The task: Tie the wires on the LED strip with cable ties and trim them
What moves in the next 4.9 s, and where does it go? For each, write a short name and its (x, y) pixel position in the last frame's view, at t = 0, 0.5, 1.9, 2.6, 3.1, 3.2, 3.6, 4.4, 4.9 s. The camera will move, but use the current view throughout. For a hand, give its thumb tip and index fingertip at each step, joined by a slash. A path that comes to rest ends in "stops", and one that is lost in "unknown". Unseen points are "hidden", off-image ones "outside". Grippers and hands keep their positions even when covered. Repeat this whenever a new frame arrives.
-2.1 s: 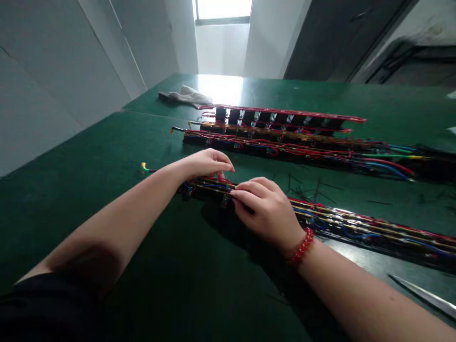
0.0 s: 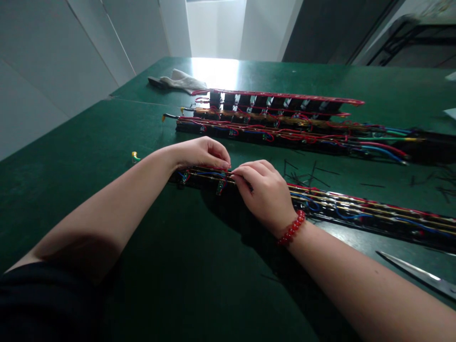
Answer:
thin black cable tie: (230, 172) (231, 172) (233, 172) (235, 171) (234, 173) (234, 173) (234, 170) (234, 171) (230, 161)

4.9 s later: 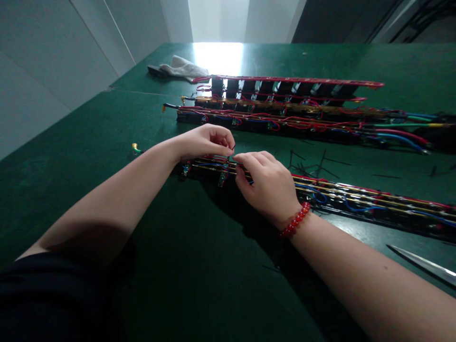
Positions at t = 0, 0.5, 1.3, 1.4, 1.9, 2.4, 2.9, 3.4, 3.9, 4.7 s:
left hand: (233, 156)/(230, 152) (233, 154)/(230, 149) (230, 150)/(231, 146) (231, 149)/(231, 146) (231, 142)/(229, 143) (232, 154)/(229, 150) (231, 154)/(230, 149) (230, 161)/(234, 153) (231, 159)/(239, 147) (215, 190)/(218, 159)
right hand: (239, 167)/(232, 160) (235, 169)/(230, 158) (234, 171)/(228, 162) (234, 170)/(228, 163) (234, 171)/(229, 164) (234, 171)/(230, 163) (234, 171)/(230, 164) (234, 171)/(229, 163) (235, 171)/(231, 165) (221, 188)/(228, 164)

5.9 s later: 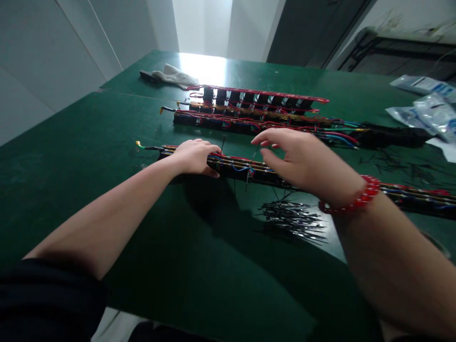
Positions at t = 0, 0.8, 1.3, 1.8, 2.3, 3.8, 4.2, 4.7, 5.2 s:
thin black cable tie: hidden hidden (270, 160) (234, 148) (233, 149) (229, 153) (228, 153) (224, 154) (225, 157)
left hand: (219, 177)/(220, 154) (219, 175)/(219, 153) (219, 174)/(220, 154) (226, 165)/(222, 147) (217, 156)/(218, 155) (219, 165)/(221, 157) (223, 167)/(221, 158) (223, 161)/(221, 159) (224, 158)/(221, 157)
right hand: (260, 151)/(249, 146) (259, 200)/(257, 206) (265, 155)/(270, 150) (232, 141)/(236, 139) (233, 141)/(236, 137) (229, 146)/(232, 144) (228, 149)/(230, 147) (223, 155)/(226, 154) (223, 156)/(226, 154)

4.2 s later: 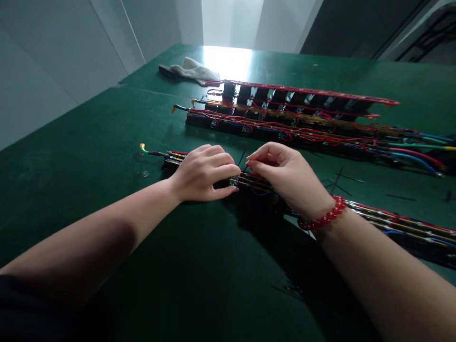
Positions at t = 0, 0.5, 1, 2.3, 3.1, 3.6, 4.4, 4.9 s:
left hand: (236, 185)/(235, 173) (237, 179)/(235, 175) (239, 175)/(235, 172) (236, 175)/(236, 174) (236, 174)/(235, 174) (237, 173)/(238, 171) (235, 181)/(237, 171) (234, 180)/(235, 171)
right hand: (245, 163)/(248, 162) (238, 172)/(242, 170) (238, 173)/(242, 170) (240, 174)/(240, 173) (239, 177)/(237, 169) (239, 176)/(237, 170) (243, 169)/(239, 172) (242, 171)/(238, 173)

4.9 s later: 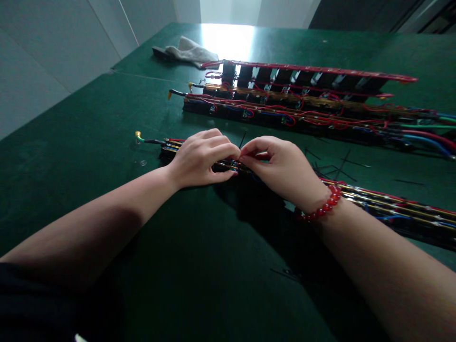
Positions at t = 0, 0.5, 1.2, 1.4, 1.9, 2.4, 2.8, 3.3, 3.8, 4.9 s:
right hand: (242, 158)/(238, 161) (245, 156)/(240, 159) (244, 154)/(240, 156) (245, 154)/(241, 156) (248, 152)/(244, 154) (251, 149)/(246, 148) (248, 149)/(245, 149) (242, 148)/(243, 141) (241, 151)/(241, 154) (239, 152)/(242, 156)

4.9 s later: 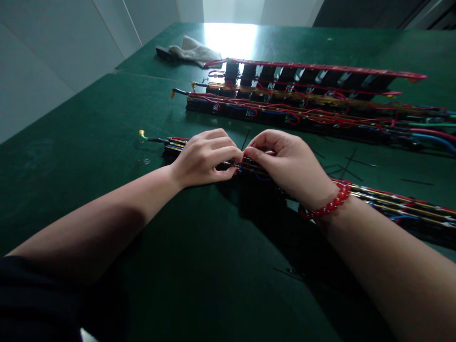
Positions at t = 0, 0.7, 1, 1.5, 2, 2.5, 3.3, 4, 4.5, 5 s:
long black LED strip with coloured wires: (338, 195) (338, 195) (338, 195) (339, 195) (338, 196) (338, 196) (339, 195) (337, 194) (338, 196) (330, 202)
thin black cable tie: (243, 156) (243, 157) (245, 158) (246, 157) (245, 156) (243, 157) (246, 157) (239, 163) (238, 164) hidden
right hand: (243, 150)/(246, 155) (240, 149)/(248, 153) (245, 147)/(248, 152) (250, 146)/(252, 147) (245, 138)/(250, 154) (240, 143)/(245, 171) (248, 132)/(253, 163) (243, 172)/(241, 164) (242, 171)/(242, 165) (290, 124)/(288, 124)

